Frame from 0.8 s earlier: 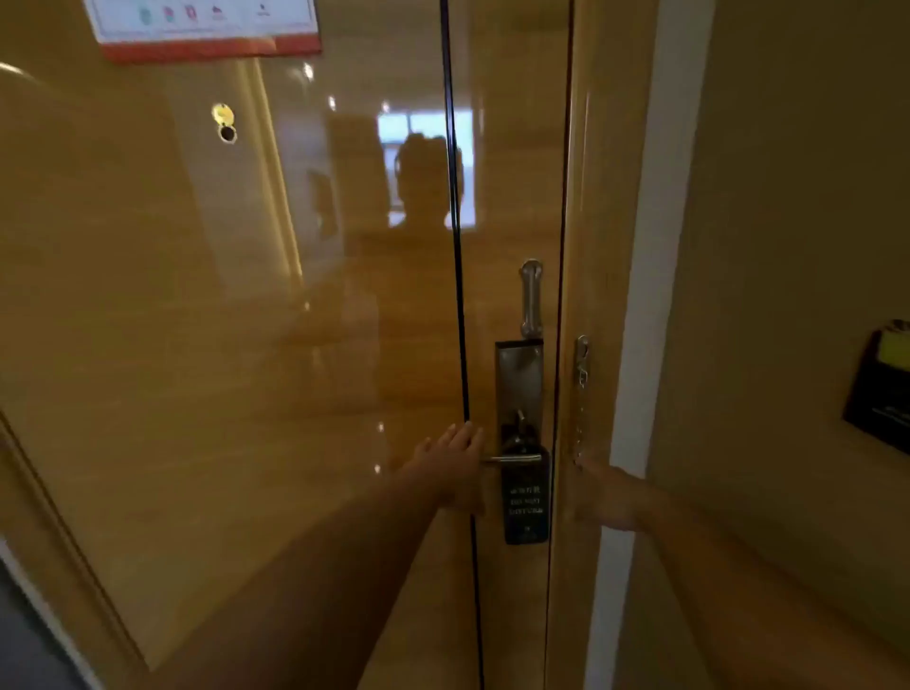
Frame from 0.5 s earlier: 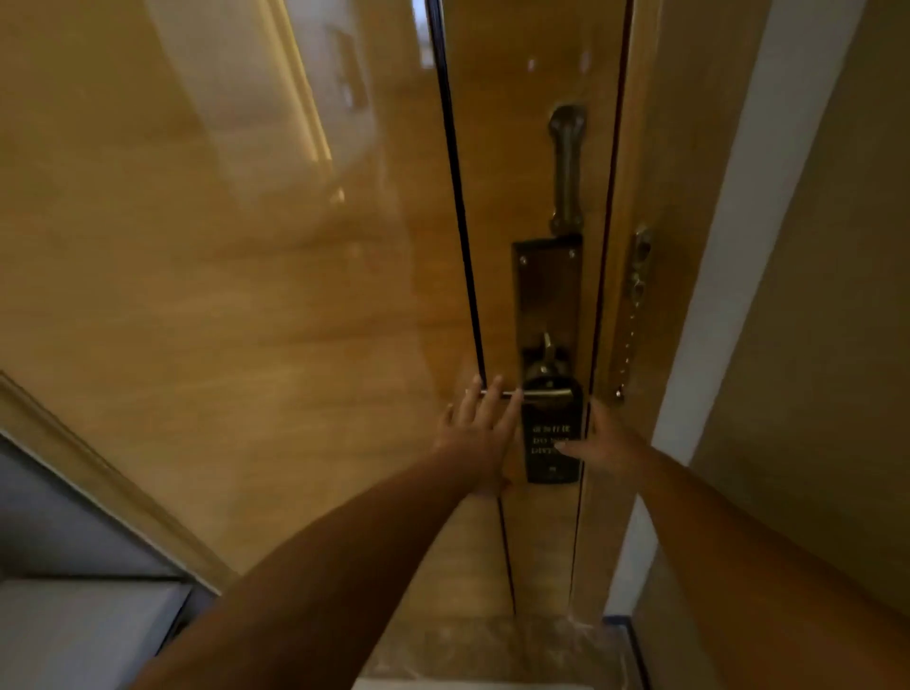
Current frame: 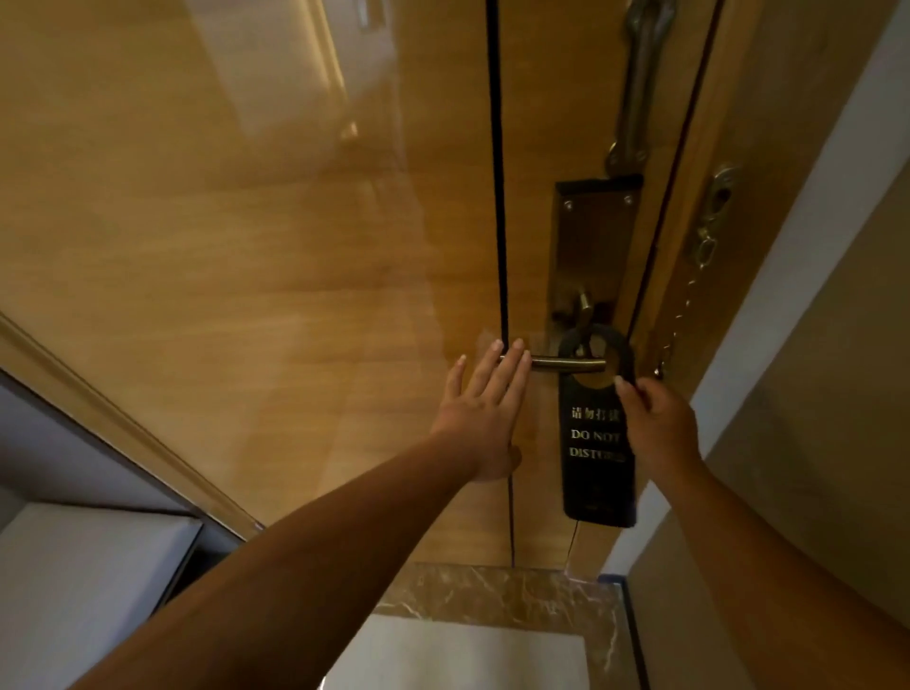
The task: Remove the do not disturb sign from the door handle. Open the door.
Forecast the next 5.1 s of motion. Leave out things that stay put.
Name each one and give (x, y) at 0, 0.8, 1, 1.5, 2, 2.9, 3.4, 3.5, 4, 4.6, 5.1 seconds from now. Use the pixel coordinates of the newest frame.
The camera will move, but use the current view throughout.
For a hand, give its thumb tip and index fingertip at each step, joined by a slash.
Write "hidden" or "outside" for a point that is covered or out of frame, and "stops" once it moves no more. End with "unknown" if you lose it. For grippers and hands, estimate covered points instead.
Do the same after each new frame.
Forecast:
dark blue do not disturb sign: (597, 434) (493, 487) (580, 558) (676, 607) (700, 600) (741, 588) (690, 649) outside outside outside outside
glossy wooden door with metal lever handle: (384, 263) (384, 263) (384, 263) (446, 276) (441, 278) (439, 275) (314, 389) (289, 434) outside outside outside
left hand: (522, 448)/(526, 353) (504, 391)/(539, 295) (562, 407)/(561, 374) (569, 392)/(564, 391) (570, 393)/(564, 396) (573, 420)/(571, 424) (550, 618)/(526, 626) (527, 673)/(507, 685) outside outside unknown
right hand: (616, 381)/(618, 406) (514, 440)/(511, 451) (611, 509)/(611, 536) (721, 550)/(709, 572) (738, 530)/(747, 564) (752, 510)/(746, 527) (716, 539)/(685, 556) (725, 568)/(685, 591) outside outside outside

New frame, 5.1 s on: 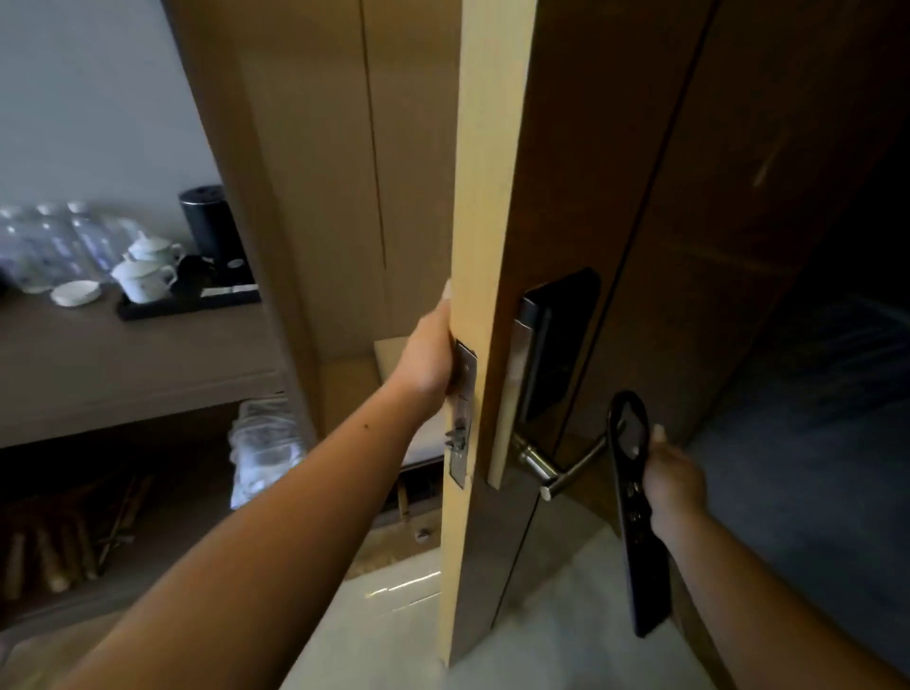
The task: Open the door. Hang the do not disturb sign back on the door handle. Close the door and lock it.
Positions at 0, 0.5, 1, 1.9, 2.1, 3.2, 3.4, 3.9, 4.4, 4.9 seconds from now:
dark blue do not disturb sign: (640, 519) (559, 454) (473, 516) (615, 611) (615, 611) hidden hidden hidden hidden hidden
glossy wooden door with metal lever handle: (611, 313) (594, 270) (580, 292) (697, 364) (760, 406) outside outside outside outside outside
left hand: (465, 301)/(496, 324) (383, 220)/(417, 244) (393, 238)/(429, 260) (548, 365)/(562, 374) (633, 427)/(641, 430) outside outside outside outside outside
right hand: (654, 425)/(630, 451) (550, 378)/(538, 407) (499, 439)/(482, 455) (755, 443)/(724, 440) (843, 509)/(800, 517) outside outside outside outside outside

